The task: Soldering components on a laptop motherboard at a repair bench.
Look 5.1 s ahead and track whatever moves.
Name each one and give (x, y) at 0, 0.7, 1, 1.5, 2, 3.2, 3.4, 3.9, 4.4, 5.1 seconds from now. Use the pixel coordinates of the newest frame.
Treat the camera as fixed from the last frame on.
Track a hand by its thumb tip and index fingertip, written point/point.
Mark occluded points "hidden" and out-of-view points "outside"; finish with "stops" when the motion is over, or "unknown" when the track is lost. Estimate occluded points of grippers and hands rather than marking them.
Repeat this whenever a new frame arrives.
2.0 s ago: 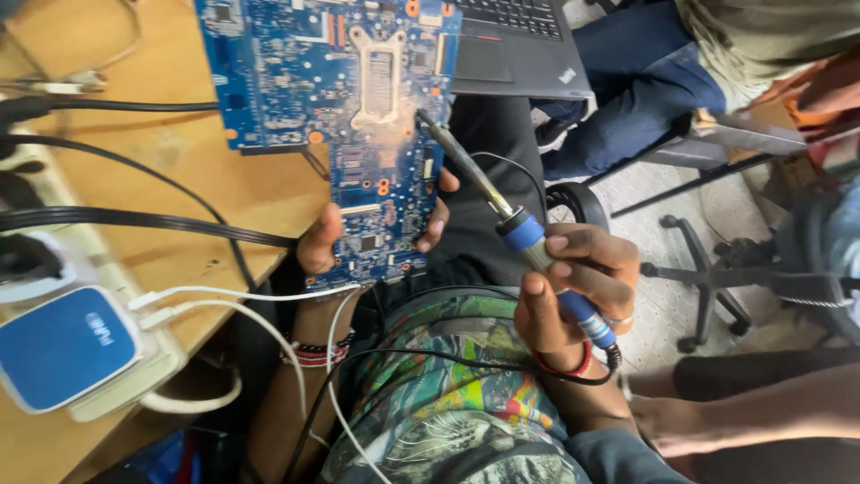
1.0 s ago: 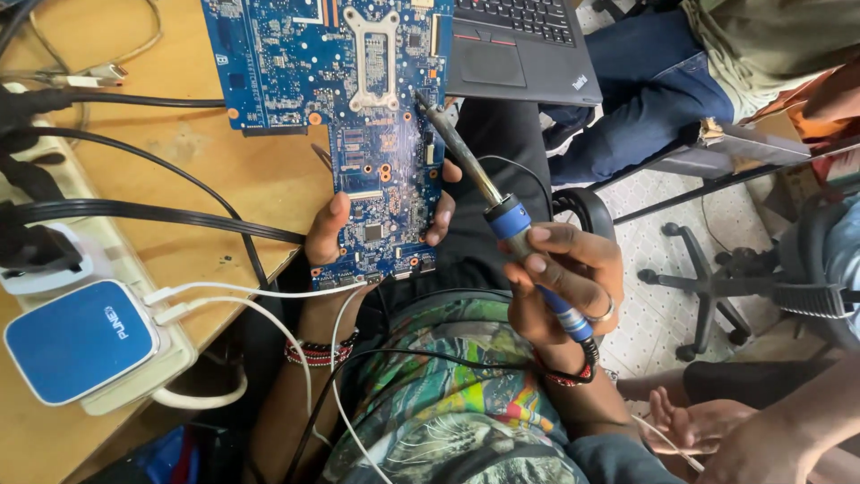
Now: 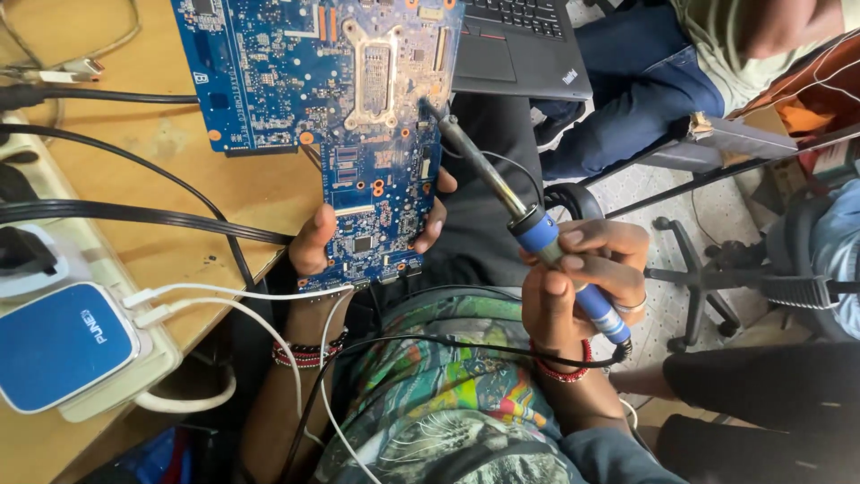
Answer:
blue laptop motherboard: (343, 121) (347, 126) (345, 125) (347, 129) (349, 131) (360, 133) (356, 131) (346, 123) stops
blue-handled soldering iron: (535, 231) (542, 230) (531, 235) (537, 231) (534, 237) (532, 237) (531, 240) (520, 236) (520, 238) (504, 238)
left hand: (326, 213)/(432, 166) (331, 216)/(430, 163) (331, 218)/(431, 163) (333, 221)/(431, 166) (333, 224)/(428, 157) (343, 222)/(432, 165) (340, 221)/(427, 160) (333, 218)/(421, 156) (333, 213)/(430, 163) (334, 213)/(423, 150)
right hand: (562, 278)/(572, 271) (574, 278)/(579, 268) (566, 281)/(571, 269) (570, 279)/(578, 268) (567, 282)/(573, 272) (563, 276)/(569, 273) (562, 281)/(565, 275) (543, 282)/(551, 271) (549, 280)/(553, 273) (517, 276)/(530, 278)

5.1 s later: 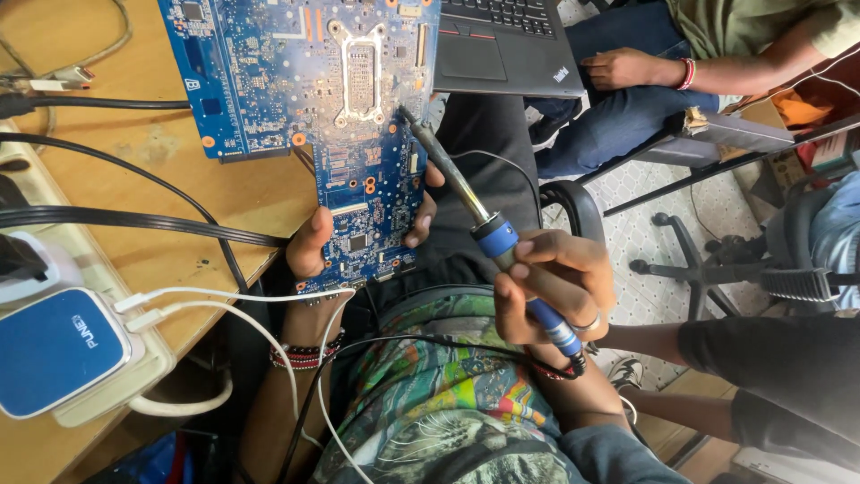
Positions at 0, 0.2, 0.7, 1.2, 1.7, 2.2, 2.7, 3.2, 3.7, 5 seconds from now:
blue laptop motherboard: (332, 121) (335, 120) (348, 124) (336, 125) (335, 132) (353, 145) (348, 143) (348, 138) (347, 143) (352, 130)
blue-handled soldering iron: (496, 237) (500, 233) (507, 229) (506, 243) (502, 241) (518, 247) (512, 253) (516, 253) (509, 262) (521, 245)
left hand: (325, 214)/(414, 150) (327, 214)/(416, 153) (337, 215)/(427, 158) (322, 215)/(419, 161) (329, 225)/(415, 160) (328, 225)/(431, 165) (344, 238)/(427, 164) (341, 234)/(428, 167) (329, 232)/(440, 171) (337, 220)/(438, 164)
right hand: (510, 274)/(523, 276) (516, 271)/(529, 271) (523, 272)/(534, 264) (531, 286)/(536, 282) (528, 281)/(531, 274) (537, 285)/(546, 277) (523, 291)/(536, 287) (529, 293)/(540, 284) (517, 307)/(530, 301) (534, 289)/(547, 286)

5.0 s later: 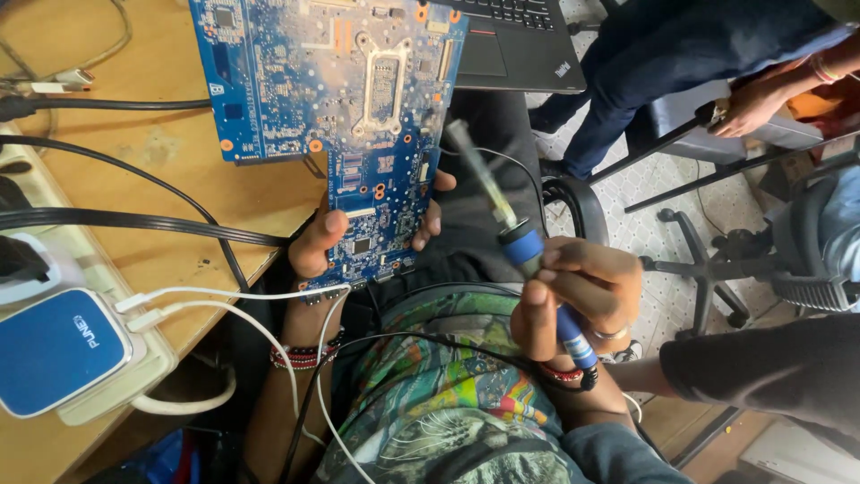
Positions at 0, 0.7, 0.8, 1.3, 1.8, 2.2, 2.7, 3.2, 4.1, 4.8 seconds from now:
blue laptop motherboard: (349, 129) (339, 119) (339, 118) (341, 115) (335, 114) (338, 115) (339, 114) (339, 112) (326, 107) (323, 107)
blue-handled soldering iron: (521, 243) (518, 240) (518, 238) (512, 223) (507, 208) (504, 206) (506, 204) (505, 203) (491, 204) (481, 211)
left hand: (335, 220)/(437, 162) (322, 209)/(434, 157) (323, 210)/(433, 155) (333, 212)/(436, 155) (352, 224)/(430, 148) (351, 205)/(429, 132) (354, 213)/(430, 140) (355, 212)/(430, 140) (356, 222)/(431, 145) (354, 222)/(431, 145)
right hand: (535, 288)/(548, 284) (537, 279)/(548, 275) (532, 276)/(545, 272) (523, 257)/(538, 252) (516, 244)/(532, 231) (511, 238)/(530, 228) (511, 234)/(531, 225) (510, 232)/(530, 225) (494, 234)/(512, 228) (482, 242)/(500, 238)

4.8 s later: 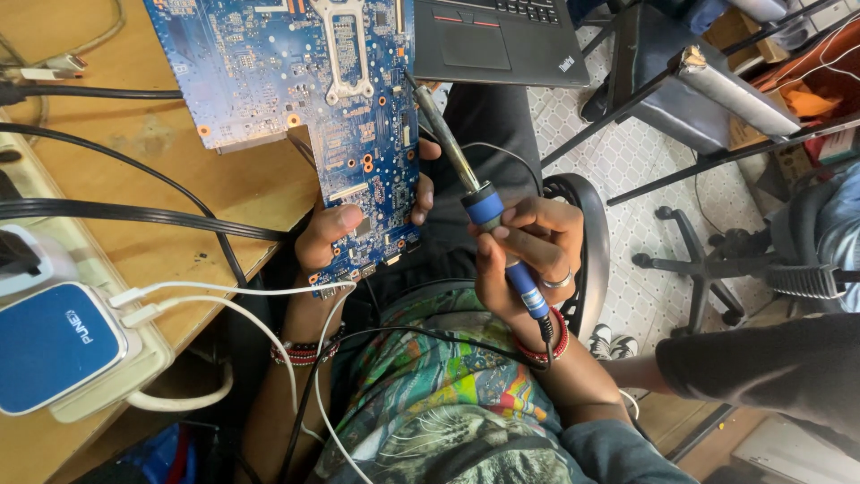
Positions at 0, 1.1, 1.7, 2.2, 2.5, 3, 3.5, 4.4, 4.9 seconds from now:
blue laptop motherboard: (324, 98) (327, 102) (317, 111) (317, 111) (318, 112) (319, 111) (308, 110) (318, 116) (322, 119)
blue-handled soldering iron: (482, 206) (506, 214) (516, 234) (508, 226) (508, 224) (510, 212) (504, 227) stops
left hand: (354, 216)/(433, 138) (346, 214)/(434, 149) (337, 217)/(412, 145) (333, 216)/(410, 150) (335, 218)/(409, 151) (340, 218)/(418, 157) (330, 216)/(411, 157) (334, 219)/(407, 155) (334, 223)/(409, 158)
right hand: (483, 237)/(502, 233) (517, 253)/(527, 244) (543, 273)/(543, 272) (534, 266)/(533, 262) (532, 264)/(535, 258) (521, 254)/(533, 249) (525, 271)/(533, 269) stops

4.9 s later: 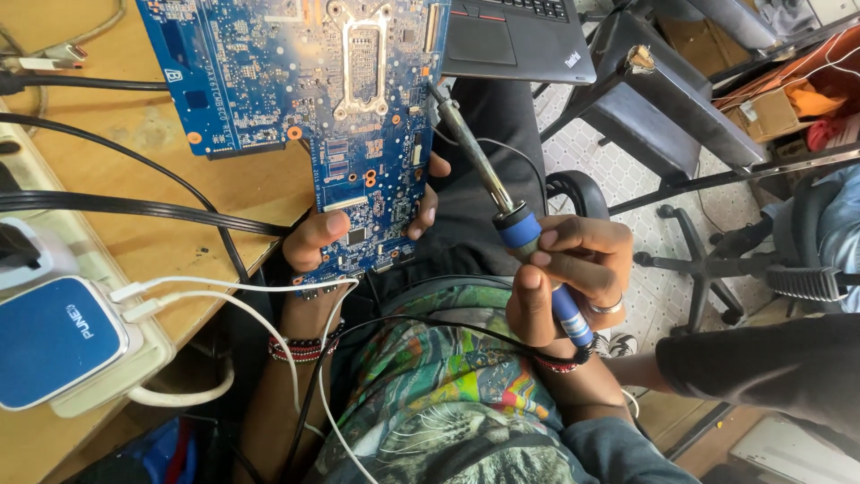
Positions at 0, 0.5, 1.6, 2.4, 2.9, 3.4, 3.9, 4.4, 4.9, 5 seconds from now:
blue laptop motherboard: (331, 113) (330, 113) (335, 116) (326, 110) (336, 96) (344, 115) stops
blue-handled soldering iron: (517, 227) (516, 231) (518, 231) (567, 193) (560, 199) (530, 234) (521, 233) (513, 232) stops
left hand: (342, 219)/(418, 154) (342, 218)/(418, 153) (343, 217)/(419, 151) (331, 207)/(421, 149) (342, 203)/(431, 133) (318, 214)/(444, 145) (320, 210)/(438, 144) (365, 218)/(454, 163) (361, 207)/(445, 152) (360, 208)/(443, 152)
right hand: (541, 268)/(543, 264) (540, 273)/(541, 269) (539, 274)/(542, 267) (564, 236)/(571, 235) (548, 231)/(574, 244) (528, 273)/(553, 264) (518, 273)/(547, 265) (506, 265)/(528, 267) stops

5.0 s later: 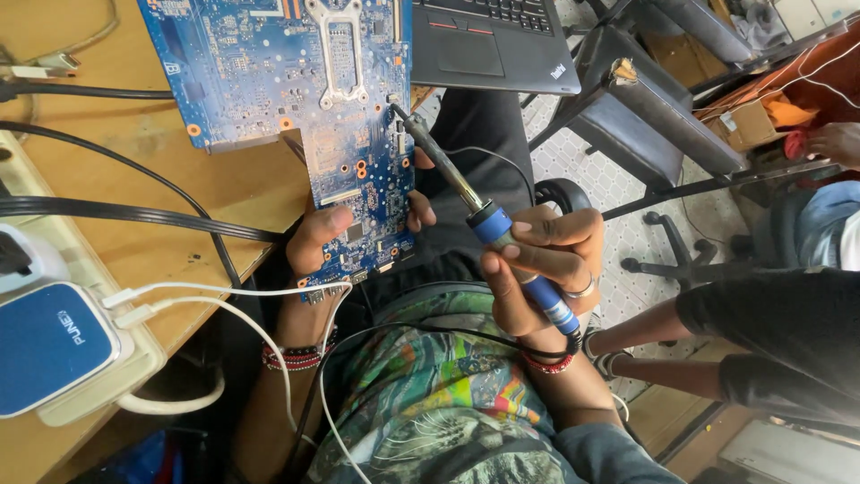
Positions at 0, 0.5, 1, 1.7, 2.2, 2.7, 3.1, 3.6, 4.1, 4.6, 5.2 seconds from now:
blue-handled soldering iron: (489, 223) (492, 221) (502, 229) (530, 210) (525, 208) stops
left hand: (337, 197)/(422, 146) (342, 193)/(417, 138) (336, 208)/(403, 145) (330, 215)/(403, 156) (334, 218)/(401, 151) (334, 219)/(397, 151) (335, 218)/(404, 154) (335, 218)/(407, 157) (332, 219)/(400, 144) (332, 220)/(401, 149) (334, 216)/(406, 156)
right hand: (486, 258)/(507, 256) (482, 255)/(504, 249) (509, 260)/(527, 266) (541, 243)/(565, 245) (530, 238)/(559, 242) (531, 239)/(559, 240) (532, 239)/(558, 238) (533, 238)/(559, 236) (531, 238)/(557, 237) stops

